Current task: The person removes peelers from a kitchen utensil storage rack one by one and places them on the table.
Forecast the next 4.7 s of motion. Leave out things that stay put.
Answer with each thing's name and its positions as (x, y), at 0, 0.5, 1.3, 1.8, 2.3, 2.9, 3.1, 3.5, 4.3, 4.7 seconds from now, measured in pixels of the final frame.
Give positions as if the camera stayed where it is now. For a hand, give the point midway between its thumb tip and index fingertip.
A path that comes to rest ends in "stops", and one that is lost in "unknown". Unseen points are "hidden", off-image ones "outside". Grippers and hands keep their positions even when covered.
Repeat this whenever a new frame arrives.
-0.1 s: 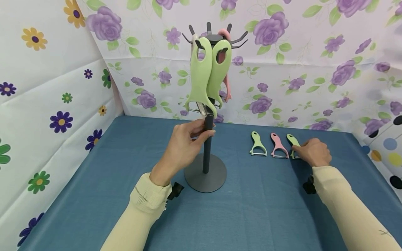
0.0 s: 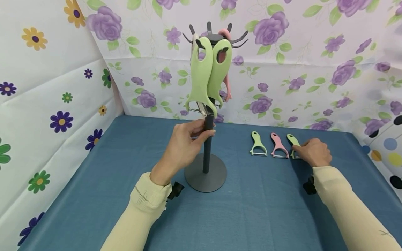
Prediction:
right hand: (294, 148) (294, 146) (294, 146) (293, 143) (293, 141) (285, 138) (282, 137) (275, 135) (266, 125) (262, 122)

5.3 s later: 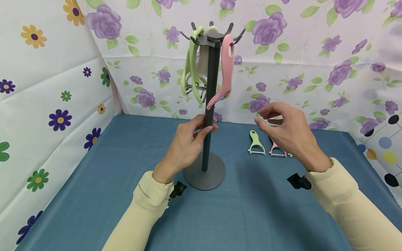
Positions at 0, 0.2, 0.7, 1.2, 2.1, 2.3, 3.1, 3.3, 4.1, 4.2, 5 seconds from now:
pink peeler: (227, 70) (227, 70) (227, 70) (227, 70) (227, 70) (227, 70) (226, 70) (226, 69) (229, 67) (231, 66) (251, 60)
right hand: (253, 119) (252, 118) (247, 114) (238, 109) (225, 102) (220, 99) (214, 94) (213, 95) (216, 94) (217, 93) (237, 91)

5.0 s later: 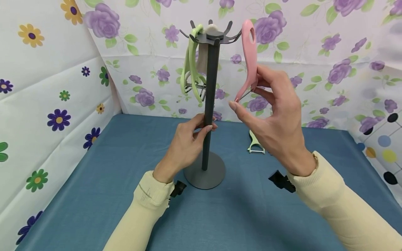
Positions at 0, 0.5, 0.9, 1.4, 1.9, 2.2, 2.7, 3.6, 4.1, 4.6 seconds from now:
pink peeler: (251, 59) (257, 82) (257, 99) (260, 121) (272, 129) (281, 132) (293, 131) (299, 133) (301, 132) (304, 132)
right hand: (236, 90) (246, 106) (250, 119) (255, 138) (266, 146) (275, 143) (286, 142) (290, 142) (293, 142) (296, 142)

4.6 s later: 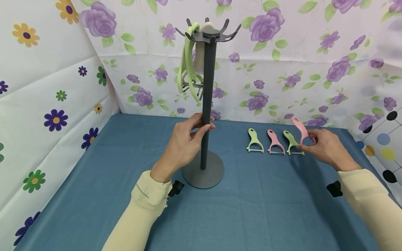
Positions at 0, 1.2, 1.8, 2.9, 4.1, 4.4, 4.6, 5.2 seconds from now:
pink peeler: (303, 130) (308, 133) (309, 133) (312, 135) (312, 137) stops
right hand: (295, 140) (301, 142) (303, 142) (308, 143) (307, 145) stops

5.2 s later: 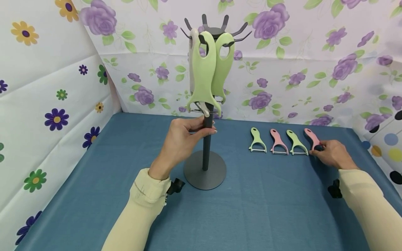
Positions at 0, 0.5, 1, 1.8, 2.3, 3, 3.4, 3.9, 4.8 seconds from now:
right hand: (311, 147) (310, 147) (311, 148) (310, 148) (310, 149) (310, 123) (303, 118) (297, 112) (286, 102)

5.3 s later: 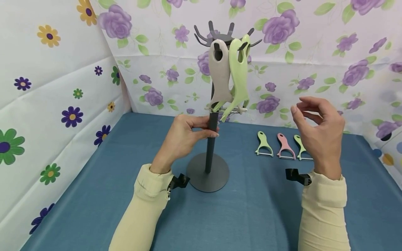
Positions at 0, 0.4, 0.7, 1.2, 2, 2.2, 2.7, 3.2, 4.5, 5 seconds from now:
left hand: (215, 127) (215, 127) (215, 126) (219, 128) (220, 129) (220, 129) (221, 130) stops
right hand: (291, 103) (288, 104) (286, 105) (285, 104) (275, 104) (273, 104) (269, 105) (262, 105) (250, 108) (247, 108)

